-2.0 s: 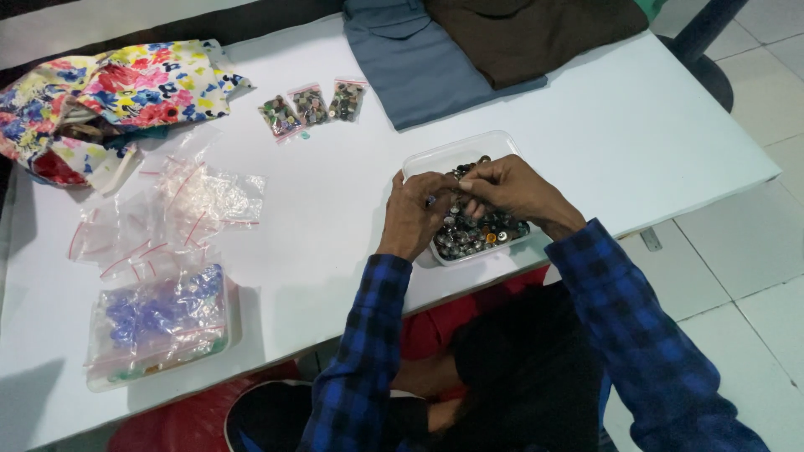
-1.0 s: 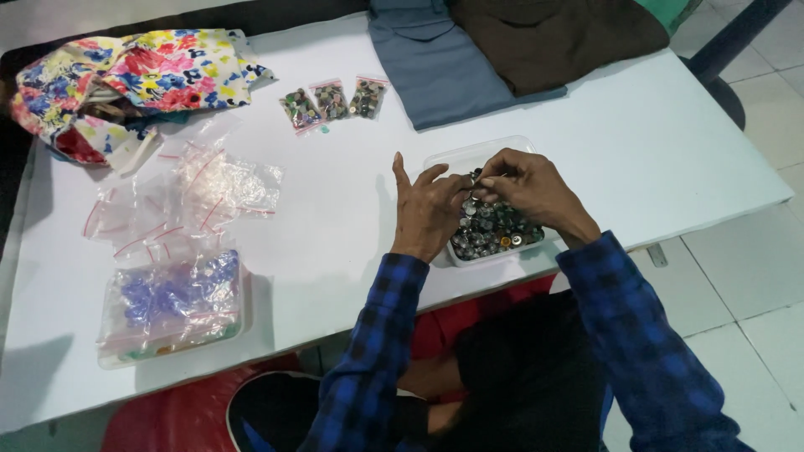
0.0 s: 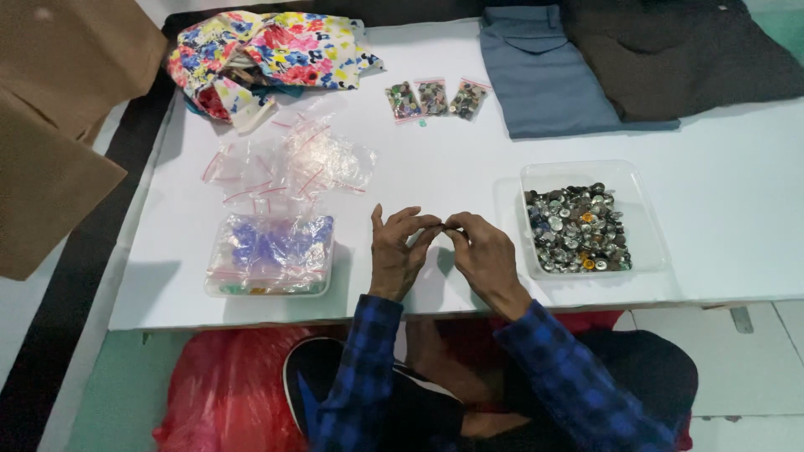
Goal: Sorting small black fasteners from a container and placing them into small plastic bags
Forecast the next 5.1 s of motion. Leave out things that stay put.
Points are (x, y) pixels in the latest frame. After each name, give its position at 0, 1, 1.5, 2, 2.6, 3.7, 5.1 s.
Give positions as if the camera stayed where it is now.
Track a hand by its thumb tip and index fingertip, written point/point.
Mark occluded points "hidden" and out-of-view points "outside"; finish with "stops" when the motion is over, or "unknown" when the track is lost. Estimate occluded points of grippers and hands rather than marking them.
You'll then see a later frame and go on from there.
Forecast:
left hand: (441, 229)/(440, 223) (436, 237)/(435, 227) (434, 238)/(435, 227) (438, 227)/(430, 214) (555, 217)/(566, 216) (549, 204)/(562, 200) (438, 249)/(440, 246)
right hand: (451, 227)/(449, 224) (445, 236)/(444, 225) (445, 236)/(446, 224) (458, 240)/(455, 224) (576, 221)/(572, 209) (566, 208)/(555, 199) (456, 246)/(452, 241)

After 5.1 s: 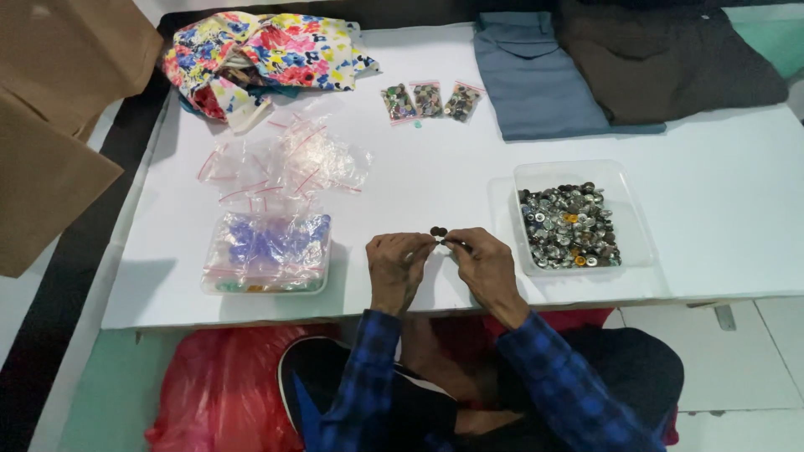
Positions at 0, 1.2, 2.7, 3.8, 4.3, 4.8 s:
left hand: (433, 245)/(434, 242) (435, 244)/(429, 229) (461, 244)/(453, 230) (534, 202)/(548, 186) (535, 207)/(545, 206) (529, 212)/(549, 202)
right hand: (450, 242)/(446, 237) (449, 241)/(450, 222) (489, 262)/(490, 245) (556, 228)/(544, 216) (571, 228)/(567, 214) (567, 205)/(560, 197)

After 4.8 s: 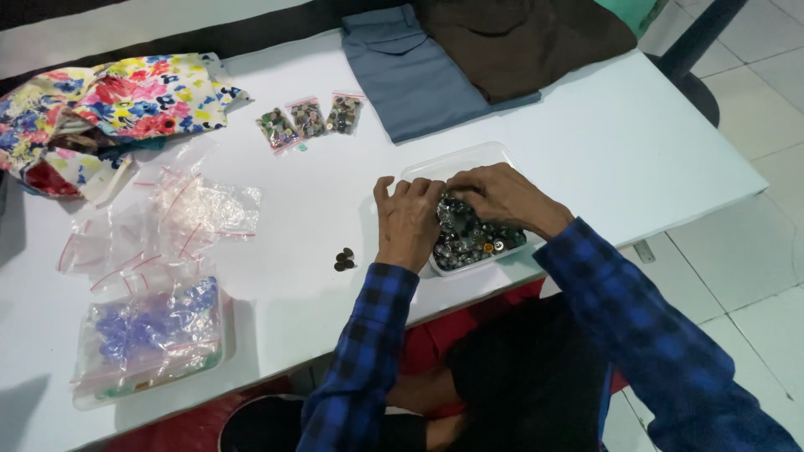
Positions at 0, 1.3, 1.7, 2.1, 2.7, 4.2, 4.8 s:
small black fastener: hidden hidden hidden hidden (381, 248) (345, 277) (346, 275)
small black fastener: hidden hidden hidden hidden (393, 239) (353, 274) (354, 272)
left hand: (425, 209)/(440, 196) (444, 205)/(446, 199) (439, 205)/(446, 202) (442, 207)/(447, 203) (377, 254)/(374, 250) (336, 283)/(323, 276) (341, 282)/(325, 274)
right hand: (454, 196)/(448, 188) (467, 212)/(459, 191) (462, 202)/(456, 197) (456, 206)/(447, 197) (398, 240)/(387, 238) (356, 277)/(358, 265) (357, 275)/(359, 263)

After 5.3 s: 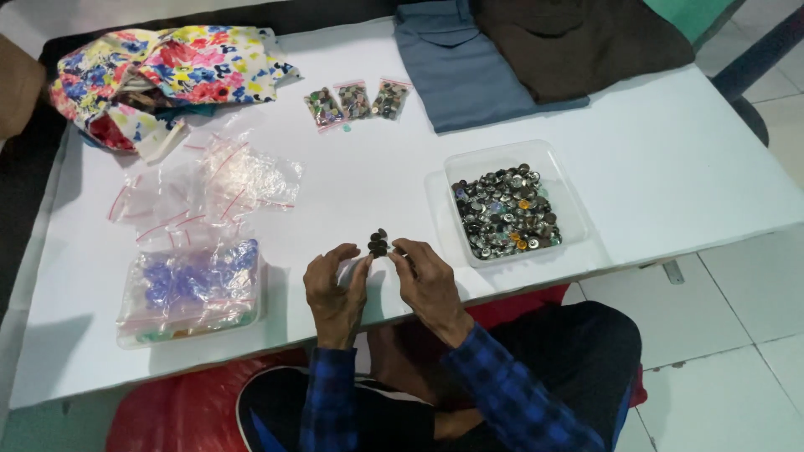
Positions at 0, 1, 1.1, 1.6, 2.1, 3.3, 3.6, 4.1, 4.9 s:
left hand: (368, 258)/(356, 248) (485, 183)/(493, 187) (484, 181)/(490, 186) (486, 183)/(498, 187) (497, 181)/(507, 170) (490, 188)/(503, 187) (488, 189)/(497, 188) (505, 179)/(512, 176) (368, 252)/(363, 248)
right hand: (394, 253)/(393, 245) (514, 217)/(516, 210) (518, 216)/(522, 209) (525, 193)/(516, 185) (526, 188)/(520, 175) (539, 177)/(528, 166) (537, 179)/(526, 167) (535, 184)/(524, 175) (402, 261)/(394, 258)

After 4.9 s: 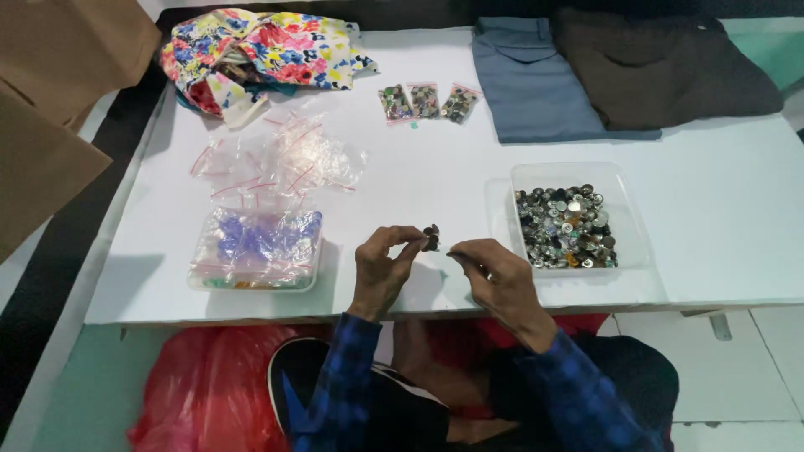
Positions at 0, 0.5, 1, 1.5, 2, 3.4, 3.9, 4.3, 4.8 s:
small clear zip bag: hidden hidden (345, 170) (345, 170) (345, 170) (416, 215) (432, 209) (436, 204) (450, 210)
small black fastener: (451, 254) (432, 250) (428, 252) hidden hidden hidden hidden hidden hidden
left hand: (425, 242)/(422, 237) (417, 255)/(417, 247) (422, 259)/(414, 236) (426, 258)/(412, 231) (360, 233)/(349, 211) (409, 229)/(397, 217) (431, 232)/(428, 229) (419, 224)/(423, 218) (427, 238)/(436, 219)
right hand: (458, 255)/(452, 250) (437, 254)/(436, 239) (433, 254)/(439, 225) (430, 244)/(435, 222) (362, 206)/(361, 195) (421, 233)/(421, 234) (430, 241)/(418, 241) (443, 234)/(437, 232) (456, 233)/(448, 240)

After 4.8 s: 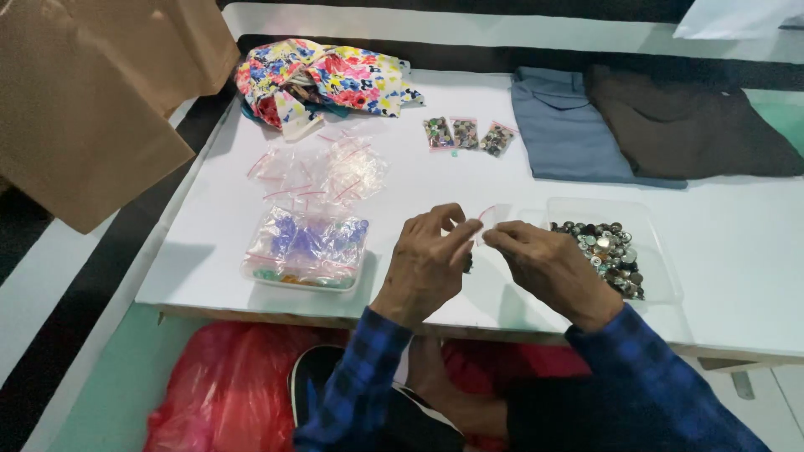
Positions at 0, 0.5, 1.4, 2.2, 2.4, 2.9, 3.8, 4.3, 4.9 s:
small clear zip bag: (492, 218) (468, 249) (431, 253) stops
left hand: (470, 242)/(479, 225) (461, 267)/(465, 259) (423, 252)/(422, 243) stops
right hand: (496, 241)/(488, 246) (487, 259)/(477, 260) (466, 269)/(464, 253) (476, 263)/(472, 253) (469, 245)/(461, 235) (467, 239)/(459, 227) (481, 255)/(475, 250) (442, 241)/(432, 227) (476, 257)/(457, 251)

